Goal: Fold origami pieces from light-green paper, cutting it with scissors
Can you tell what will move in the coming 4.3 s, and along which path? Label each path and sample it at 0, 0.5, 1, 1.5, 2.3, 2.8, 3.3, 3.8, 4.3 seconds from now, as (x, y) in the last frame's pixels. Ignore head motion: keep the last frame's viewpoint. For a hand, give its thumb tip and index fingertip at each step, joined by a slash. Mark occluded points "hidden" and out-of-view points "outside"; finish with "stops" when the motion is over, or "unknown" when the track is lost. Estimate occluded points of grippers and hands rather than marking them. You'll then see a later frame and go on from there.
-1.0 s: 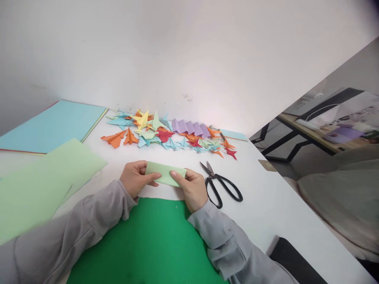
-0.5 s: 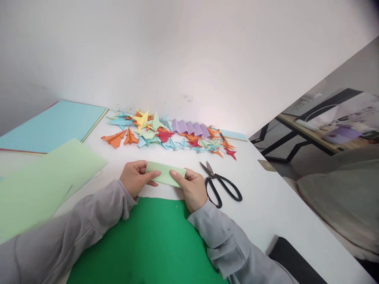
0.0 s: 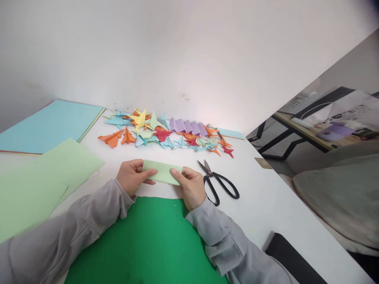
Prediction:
small light-green paper piece: (163, 172) (163, 172) (163, 172) (163, 173) (163, 174) (163, 179) (161, 186) stops
left hand: (160, 171)/(156, 167) (160, 170)/(156, 167) (159, 170)/(157, 167) (160, 172)/(157, 167) (161, 173)/(157, 169) (161, 179)/(155, 175) (163, 184)/(157, 179) (163, 173)/(158, 179) (163, 181)/(159, 179)
right hand: (171, 170)/(170, 170) (172, 169)/(174, 179) (172, 168)/(178, 182) (173, 168)/(177, 181) (172, 169)/(174, 176) (169, 173)/(171, 177) (163, 179)/(164, 183) stops

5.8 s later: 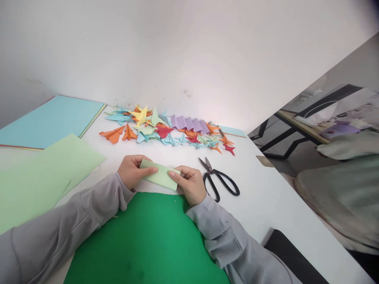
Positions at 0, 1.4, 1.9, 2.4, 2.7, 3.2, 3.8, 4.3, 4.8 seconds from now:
small light-green paper piece: (160, 175) (160, 192) (161, 194) (165, 181) (165, 179) (166, 179) (164, 178) (165, 176) (166, 175)
left hand: (160, 171)/(153, 168) (161, 186)/(158, 181) (162, 186)/(159, 181) (165, 175)/(156, 167) (164, 168)/(153, 165) (161, 162)/(157, 160) (161, 162)/(158, 169) (166, 168)/(162, 175) (167, 172)/(164, 178)
right hand: (168, 172)/(169, 177) (157, 191)/(162, 186) (158, 187)/(166, 188) (165, 172)/(173, 179) (166, 170)/(173, 178) (167, 170)/(174, 178) (165, 171)/(170, 177) (166, 169)/(172, 175) (168, 168)/(173, 175)

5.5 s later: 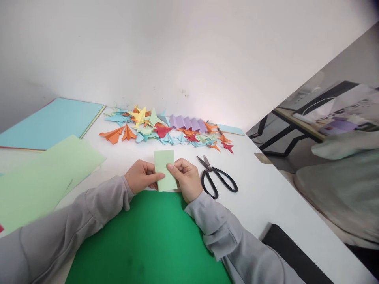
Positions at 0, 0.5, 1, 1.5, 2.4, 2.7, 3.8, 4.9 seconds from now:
small light-green paper piece: (165, 170) (166, 170) (167, 168) (161, 167) (161, 165) (162, 166) (160, 160) (161, 160)
left hand: (168, 178)/(164, 180) (169, 182)/(166, 179) (169, 189)/(164, 183) (165, 169)/(160, 171) (165, 176)/(161, 173) (165, 177)/(158, 176) (160, 167)/(152, 162) (153, 161)/(155, 159)
right hand: (168, 165)/(173, 172) (169, 164)/(173, 170) (169, 163)/(174, 170) (166, 171)/(167, 171) (162, 173)/(167, 181) (161, 174)/(164, 183) (163, 173)/(173, 178) (166, 173)/(175, 175)

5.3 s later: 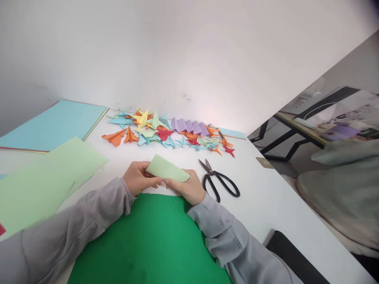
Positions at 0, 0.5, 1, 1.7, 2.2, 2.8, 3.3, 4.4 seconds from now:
small light-green paper piece: (167, 170) (167, 167) (166, 165) (164, 176) (164, 182) (164, 177) (160, 173) (163, 164)
left hand: (166, 180)/(164, 173) (161, 163)/(156, 172) (155, 155)/(155, 166) (161, 170)/(162, 174) (161, 177)/(166, 181) (158, 172)/(162, 175) (155, 169)/(159, 172) (147, 162)/(149, 162)
right hand: (164, 180)/(167, 183) (162, 179)/(169, 190) (163, 177)/(172, 190) (169, 171)/(170, 174) (168, 178)/(163, 177) (175, 174)/(173, 176) (180, 171)/(177, 165) (182, 169)/(175, 169)

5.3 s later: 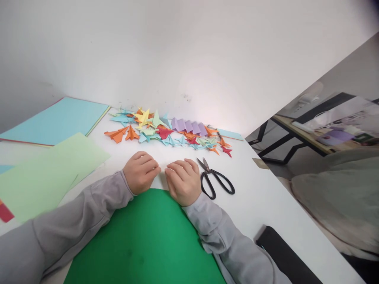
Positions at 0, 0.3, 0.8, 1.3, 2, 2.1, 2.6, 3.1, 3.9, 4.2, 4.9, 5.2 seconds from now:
small light-green paper piece: (162, 171) (157, 159) (160, 170) (165, 168) (162, 168) (161, 167) (160, 166) (158, 173) (163, 167) (162, 169) (160, 178) (161, 179)
left hand: (156, 170)/(160, 172) (150, 162)/(154, 163) (159, 163)/(160, 166) (157, 161)/(161, 156) (165, 180)/(163, 164) (163, 177)/(161, 163) (164, 175)/(161, 161) (154, 163)/(156, 155) (153, 155)/(150, 159) (154, 161)/(149, 154) (148, 165)/(152, 165) (151, 170)/(156, 171)
right hand: (169, 173)/(164, 172) (180, 165)/(177, 165) (172, 163)/(175, 159) (177, 158)/(179, 165) (167, 167)/(170, 166) (165, 170)/(168, 165) (164, 172)/(167, 164) (170, 165)/(170, 167) (178, 161)/(181, 166) (178, 162)/(180, 166) (172, 166)/(173, 167) (171, 166)/(171, 167)

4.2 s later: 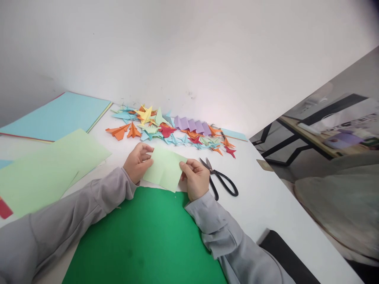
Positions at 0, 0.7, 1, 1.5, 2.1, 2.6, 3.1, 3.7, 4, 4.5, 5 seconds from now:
small light-green paper piece: (164, 168) (161, 177) (163, 178) (165, 178) (167, 178) (171, 181) (166, 173) (167, 175) (173, 167) (175, 179) (178, 175)
left hand: (156, 159)/(151, 152) (149, 163)/(154, 163) (152, 169)/(157, 170) (155, 166)/(159, 159) (162, 176)/(170, 156) (168, 180)/(171, 170) (166, 163)/(160, 170) (161, 154)/(158, 165) (170, 175)/(164, 178) (169, 180)/(160, 186) (168, 172)/(157, 181)
right hand: (180, 161)/(182, 165) (174, 165)/(175, 166) (173, 165)/(173, 166) (174, 165)/(173, 165) (176, 163)/(177, 161) (176, 163)/(174, 166) (159, 180)/(159, 171) (160, 182)/(160, 175) (166, 171)/(167, 167) (173, 162)/(177, 166) (184, 154)/(188, 159)

